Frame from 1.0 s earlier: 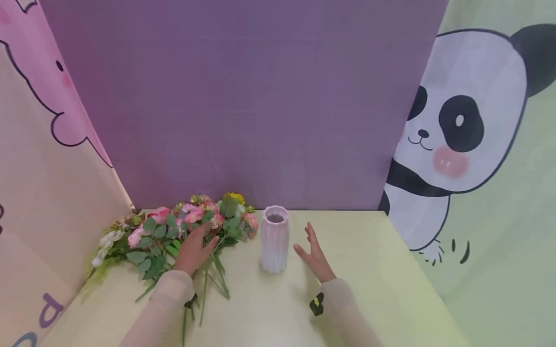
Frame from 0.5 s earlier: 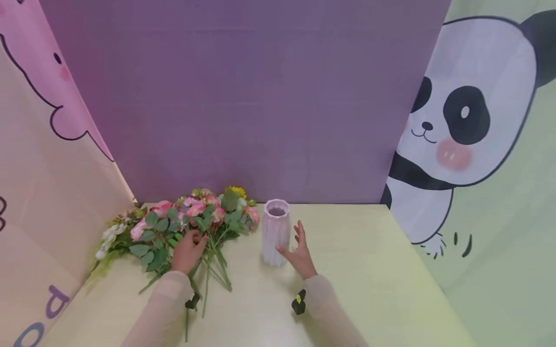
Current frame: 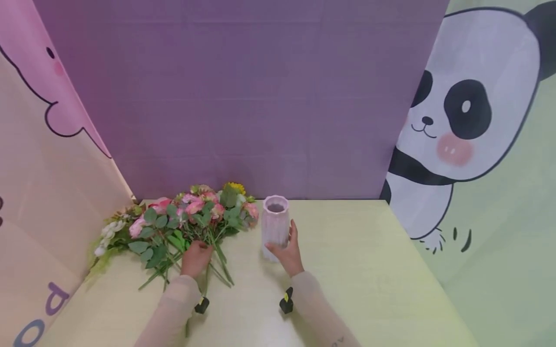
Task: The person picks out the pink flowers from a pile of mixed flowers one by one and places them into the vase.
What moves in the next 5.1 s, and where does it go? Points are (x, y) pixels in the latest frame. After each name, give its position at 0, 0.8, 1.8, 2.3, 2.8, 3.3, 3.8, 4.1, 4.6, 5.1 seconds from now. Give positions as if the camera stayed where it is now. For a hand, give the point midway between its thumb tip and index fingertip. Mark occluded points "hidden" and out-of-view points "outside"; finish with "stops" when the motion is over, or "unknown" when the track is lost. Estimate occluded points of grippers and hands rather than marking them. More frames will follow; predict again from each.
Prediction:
coral pink rose stem with pink bud: (204, 222) (204, 222) (207, 219) (208, 213) (216, 205) (237, 205) (267, 209) (279, 217) (294, 217) (296, 215)
left hand: (212, 246) (223, 255) (226, 253) (227, 250) (232, 247) (248, 254) (266, 259) (274, 264) (280, 267) (279, 269)
right hand: (282, 232) (276, 235) (276, 236) (277, 235) (288, 233) (269, 254) (266, 257) (272, 259) (279, 259) (285, 254)

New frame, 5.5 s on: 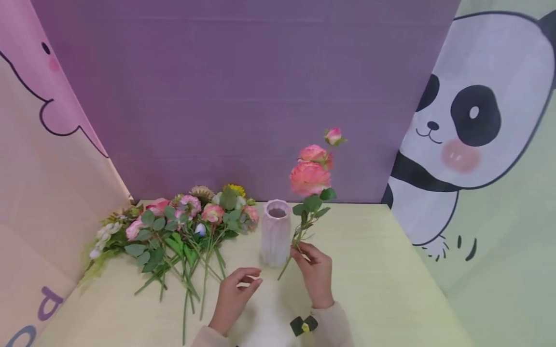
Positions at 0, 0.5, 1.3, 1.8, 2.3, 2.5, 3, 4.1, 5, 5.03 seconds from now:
coral pink rose stem with pink bud: (309, 206) (318, 189) (326, 166) (322, 157) (320, 144) (325, 145) (324, 144) (308, 156) (302, 164) (302, 164)
left hand: (263, 274) (239, 272) (225, 270) (224, 268) (222, 270) (222, 271) (220, 270) (214, 272) (207, 267) (206, 266)
right hand: (292, 247) (298, 229) (307, 205) (303, 193) (300, 184) (301, 182) (302, 180) (293, 193) (291, 200) (290, 200)

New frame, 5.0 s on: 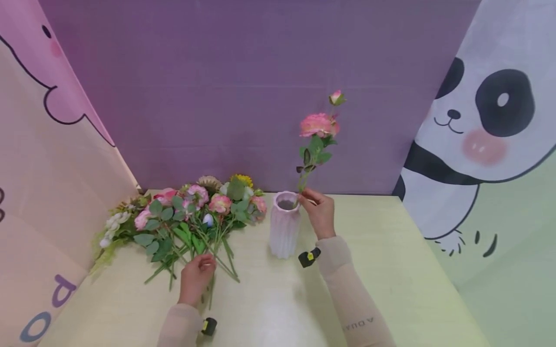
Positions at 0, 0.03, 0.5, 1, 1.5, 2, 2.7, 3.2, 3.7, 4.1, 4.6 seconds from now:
coral pink rose stem with pink bud: (313, 156) (313, 156) (310, 158) (309, 160) (309, 161) (309, 162) (286, 158) stops
light pink rose stem with bud: (193, 215) (193, 215) (193, 215) (193, 215) (193, 215) (194, 215) (200, 211) (210, 203) (218, 198) (217, 199) (228, 202)
left hand: (215, 259) (214, 259) (210, 250) (208, 247) (209, 246) (211, 247) (210, 246) (221, 245) (232, 248) (237, 251) (250, 255)
right hand: (300, 193) (300, 193) (299, 194) (298, 196) (299, 197) (299, 196) (306, 196) (312, 217) (294, 241) (277, 254) (269, 258)

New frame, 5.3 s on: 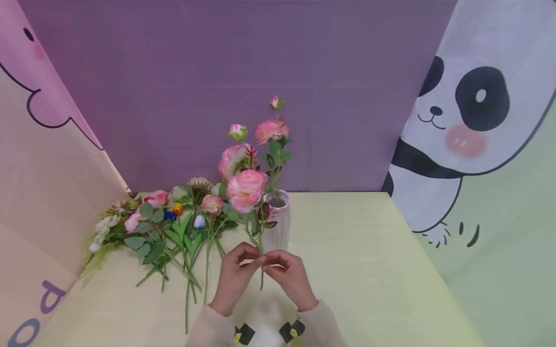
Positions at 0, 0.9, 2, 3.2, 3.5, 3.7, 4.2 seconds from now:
light pink rose stem with bud: (253, 205) (278, 207) (299, 192) (319, 177) (320, 169) (322, 161) (322, 149)
left hand: (264, 254) (273, 255) (243, 253) (209, 255) (208, 254) (207, 257) (204, 258)
right hand: (264, 262) (271, 261) (281, 248) (300, 222) (302, 213) (304, 206) (303, 193)

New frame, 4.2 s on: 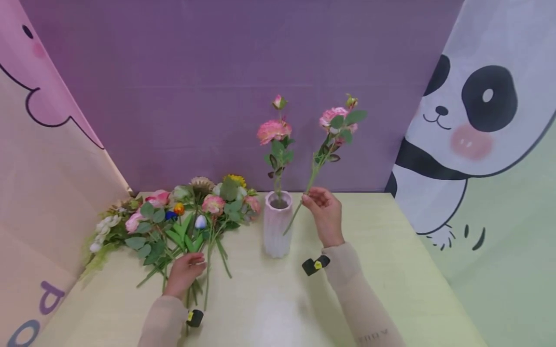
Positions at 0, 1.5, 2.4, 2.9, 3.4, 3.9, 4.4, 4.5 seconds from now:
light pink rose stem with bud: (326, 149) (331, 130) (318, 136) (302, 143) (293, 149) stops
left hand: (206, 259) (217, 257) (223, 260) (223, 261) (222, 261) (222, 260) (225, 257) (225, 257)
right hand: (306, 194) (309, 172) (298, 182) (293, 191) (289, 196) (292, 194) (302, 198) (303, 202)

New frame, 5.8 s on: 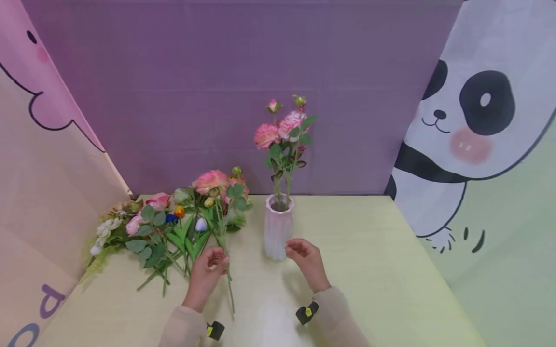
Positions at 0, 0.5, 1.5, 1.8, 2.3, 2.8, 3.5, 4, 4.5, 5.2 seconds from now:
peach pink rose stem with green bud: (222, 217) (233, 214) (248, 216) (252, 216) (277, 221) (314, 227) (318, 228) (326, 211) (330, 197) (339, 177)
left hand: (229, 255) (241, 259) (259, 265) (262, 265) (274, 268) (279, 268) (277, 266) (247, 260) (232, 256) (203, 252)
right hand: (287, 247) (270, 261) (261, 274) (261, 275) (268, 270) (273, 270) (275, 272) (289, 254) (295, 238) (303, 219)

